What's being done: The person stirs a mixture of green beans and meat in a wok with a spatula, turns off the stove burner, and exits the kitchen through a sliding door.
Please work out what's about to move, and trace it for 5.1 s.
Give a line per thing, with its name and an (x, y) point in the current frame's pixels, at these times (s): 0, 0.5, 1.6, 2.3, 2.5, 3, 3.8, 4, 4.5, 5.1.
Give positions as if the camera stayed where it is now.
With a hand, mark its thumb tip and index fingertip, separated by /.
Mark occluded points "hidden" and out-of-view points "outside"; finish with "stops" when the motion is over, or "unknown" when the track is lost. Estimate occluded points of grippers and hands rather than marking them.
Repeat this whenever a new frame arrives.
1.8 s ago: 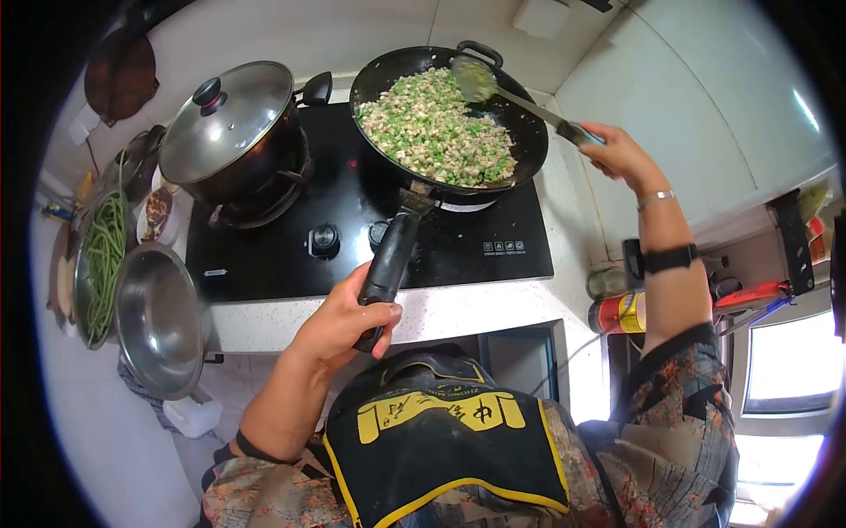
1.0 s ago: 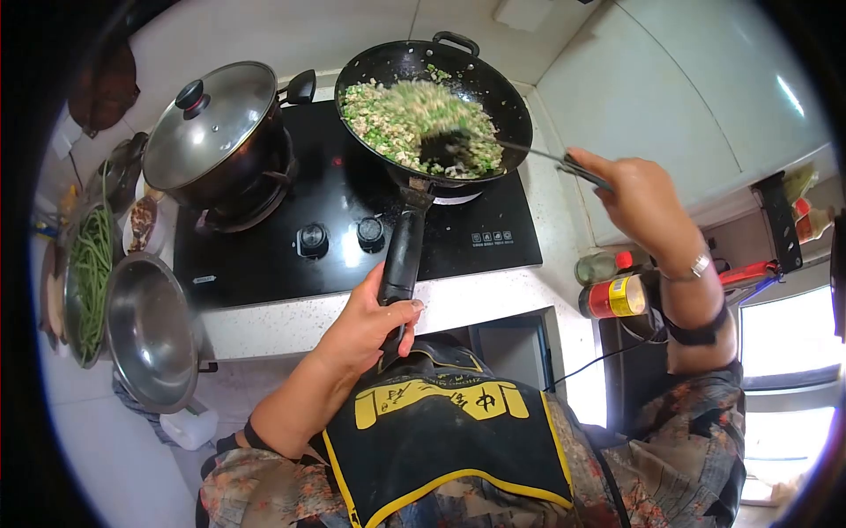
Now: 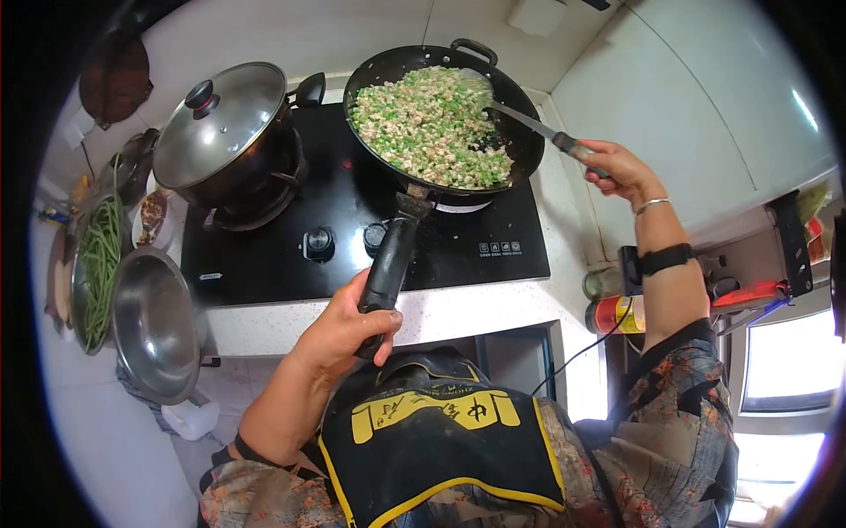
metal spatula with teal and black handle: (529, 123) (528, 97) (518, 158) (524, 138) (522, 81) (610, 167) (520, 154) (575, 157) (529, 158) (560, 160)
chopped green bean and meat mixture: (427, 125) (424, 129) (419, 125) (422, 137) (431, 133) (438, 136) stops
left hand: (403, 319)/(400, 274) (402, 319)/(398, 271) (420, 321)/(419, 280) (412, 319)/(411, 284) (413, 319)/(413, 282) (388, 314)/(394, 272) (379, 308)/(388, 273) (382, 308)/(386, 264) (388, 321)/(382, 256) (406, 326)/(393, 261)
right hand: (583, 160)/(570, 144) (596, 142)/(583, 115) (600, 215)/(572, 178) (631, 179)/(601, 157) (595, 130)/(578, 96) (705, 228)/(681, 185) (586, 214)/(575, 179) (648, 223)/(639, 186) (606, 221)/(590, 185) (636, 220)/(628, 187)

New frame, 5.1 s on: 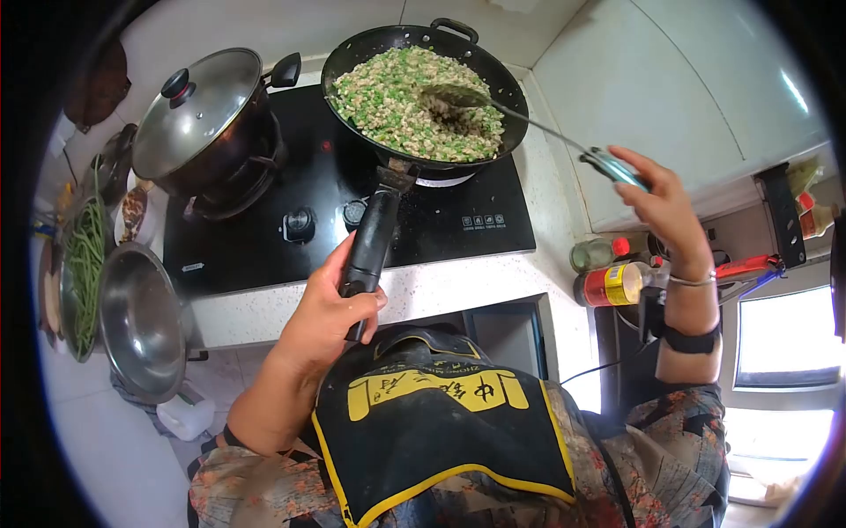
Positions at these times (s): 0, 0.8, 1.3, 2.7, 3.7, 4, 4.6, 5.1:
black wok with long handle: (424, 98) (421, 98) (415, 98) (439, 97) (409, 92) stops
metal spatula with teal and black handle: (539, 127) (565, 103) (527, 162) (535, 108) (452, 60) (460, 93) (480, 137) (478, 81)
chopped green bean and meat mixture: (415, 104) (413, 107) (403, 104) (422, 104) (401, 107) (400, 119) (390, 105) (402, 102)
left hand: (385, 298)/(370, 234) (393, 299)/(377, 234) (397, 299)/(378, 235) (353, 290)/(341, 224) (346, 287)/(345, 222) (351, 290)/(349, 226) (361, 288)/(356, 226) (372, 291)/(364, 229)
right hand: (620, 185)/(611, 152) (633, 144)/(620, 123) (589, 182)/(570, 178) (582, 154)/(574, 135) (529, 95)/(515, 78) (585, 138)/(548, 101) (582, 191)/(540, 160) (562, 133)/(537, 96)

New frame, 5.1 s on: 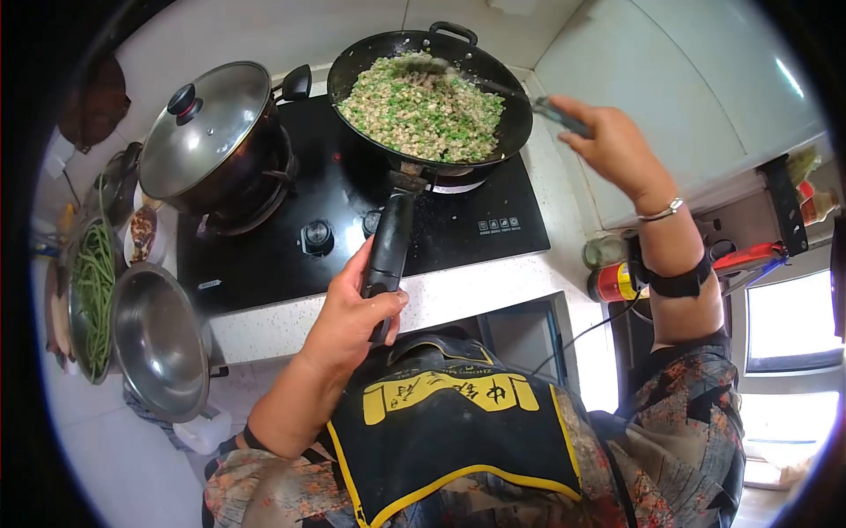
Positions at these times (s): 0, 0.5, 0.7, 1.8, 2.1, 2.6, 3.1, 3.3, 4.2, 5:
metal spatula with teal and black handle: (494, 87) (569, 119) (540, 119) (466, 88) (536, 110) (507, 135) (473, 125) (527, 101) (536, 141) (548, 129)
chopped green bean and meat mixture: (420, 111) (425, 112) (421, 114) (418, 124) (426, 127) (416, 111) (416, 116) (419, 115) (424, 111) (437, 109)
right hand: (578, 137)/(553, 101) (623, 174)/(616, 147) (609, 175)/(599, 148) (558, 120)/(526, 86) (659, 155)/(620, 118) (599, 179)/(568, 148) (586, 165)/(559, 146) (618, 154)/(599, 121) (611, 186)/(602, 158) (630, 190)/(616, 181)

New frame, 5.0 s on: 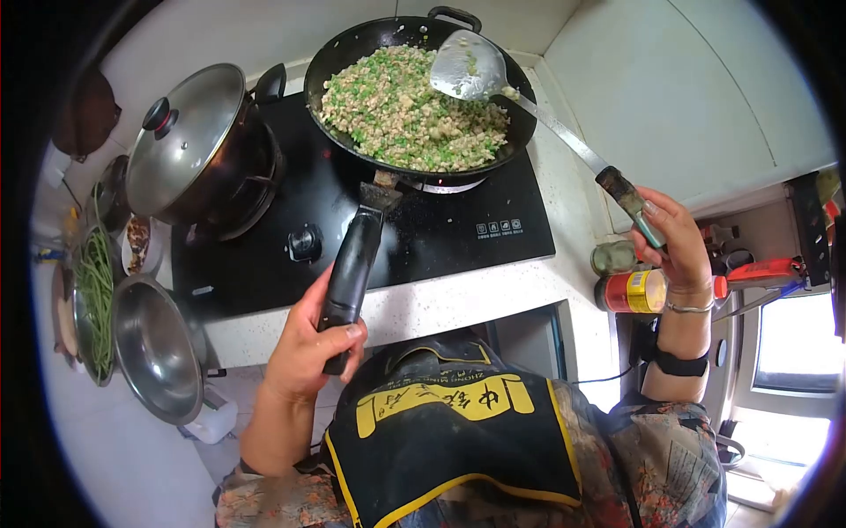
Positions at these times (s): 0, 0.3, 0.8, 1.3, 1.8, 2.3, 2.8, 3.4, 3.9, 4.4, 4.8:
metal spatula with teal and black handle: (553, 127) (540, 125) (500, 104) (488, 102) (502, 105) (502, 118) (506, 149) (500, 170) (503, 165) (511, 157) (531, 155)
small morsel of bean and meat: hidden hidden hidden hidden hidden hidden hidden (350, 106) (355, 91) (311, 165) (270, 265)
left hand: (359, 333)/(352, 261) (343, 307)/(342, 260) (279, 293)/(276, 271) (270, 304)/(266, 281) (269, 308)/(265, 285) (255, 299)/(253, 283) (302, 125)/(305, 114) (347, 110)/(336, 111) (349, 90)/(353, 91) outside (247, 266)/(280, 241)
right hand: (646, 206)/(630, 190) (631, 208)/(613, 187) (591, 171)/(571, 154) (571, 153)/(552, 141) (583, 161)/(566, 146) (591, 171)/(567, 161) (618, 232)/(591, 210) (612, 256)/(584, 227) (610, 256)/(588, 225) (615, 251)/(594, 224) (623, 254)/(604, 230)

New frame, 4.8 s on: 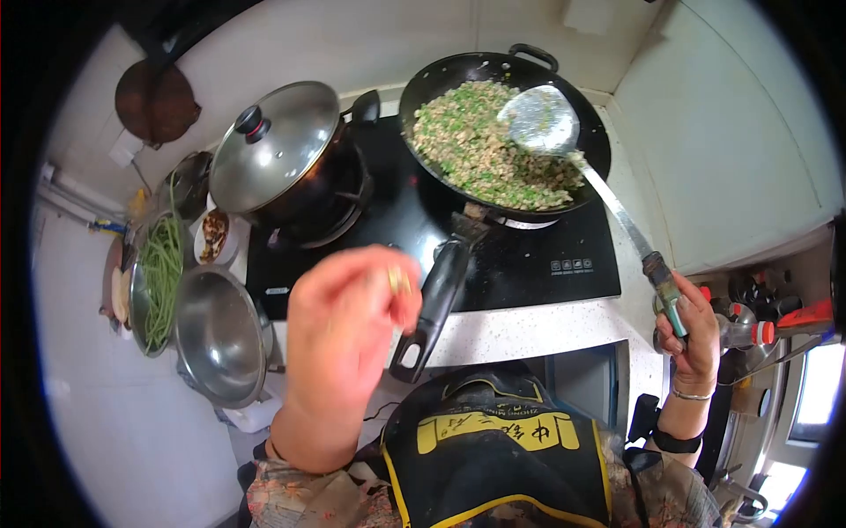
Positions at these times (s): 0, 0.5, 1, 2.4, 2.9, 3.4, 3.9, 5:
metal spatula with teal and black handle: (608, 199) (610, 207) (626, 215) (559, 182) (560, 200) (563, 207) (582, 207) (587, 212)
left hand: (378, 278)/(407, 261) (375, 269)/(406, 256) outside (314, 310)/(323, 290) (316, 302)/(326, 285) (319, 290)/(327, 275) (418, 162)/(427, 148) (428, 160)/(430, 141)
right hand: (683, 298)/(668, 274) (681, 307)/(667, 283) (689, 312)/(676, 287) (632, 269)/(626, 236) (637, 279)/(630, 244) (654, 270)/(634, 248) (678, 298)/(662, 267) (677, 307)/(664, 276)

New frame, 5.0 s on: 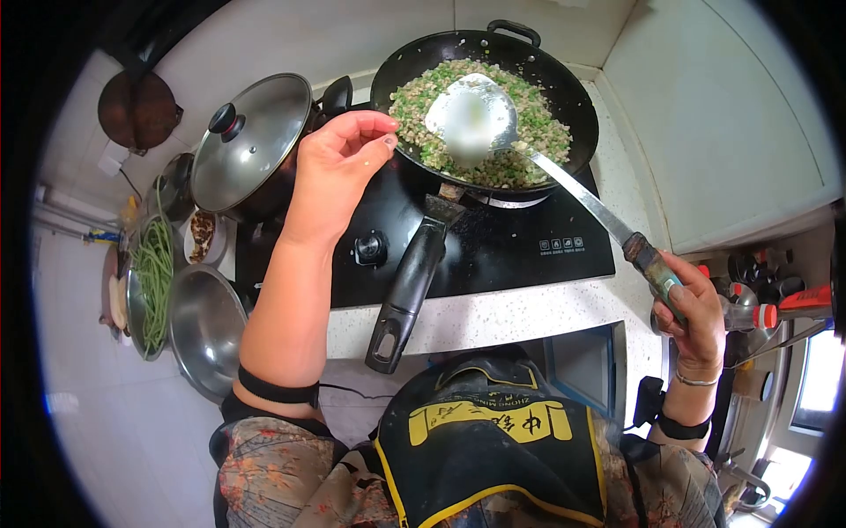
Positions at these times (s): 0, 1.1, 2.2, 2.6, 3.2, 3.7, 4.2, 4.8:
metal spatula with teal and black handle: (571, 187) (641, 132) (577, 123) (652, 205) (619, 123) (582, 101) (538, 113) (574, 127)
chopped green bean and meat mixture: (480, 124) (480, 124) (459, 132) (393, 165) (450, 128) (457, 125) (445, 142) (451, 121)
left hand: (391, 142)/(393, 123) (427, 337)/(416, 283) (421, 341)/(423, 290) (448, 345)/(450, 300) (452, 345)/(451, 293) (391, 334)/(398, 278) (442, 346)/(442, 294) (452, 348)/(452, 296)
right hand: (672, 288)/(658, 255) (681, 278)/(679, 235) (673, 189)/(657, 143) (785, 292)/(768, 231) (695, 198)/(692, 163) (663, 170)/(654, 138) (655, 170)/(618, 125) (673, 185)/(642, 151)

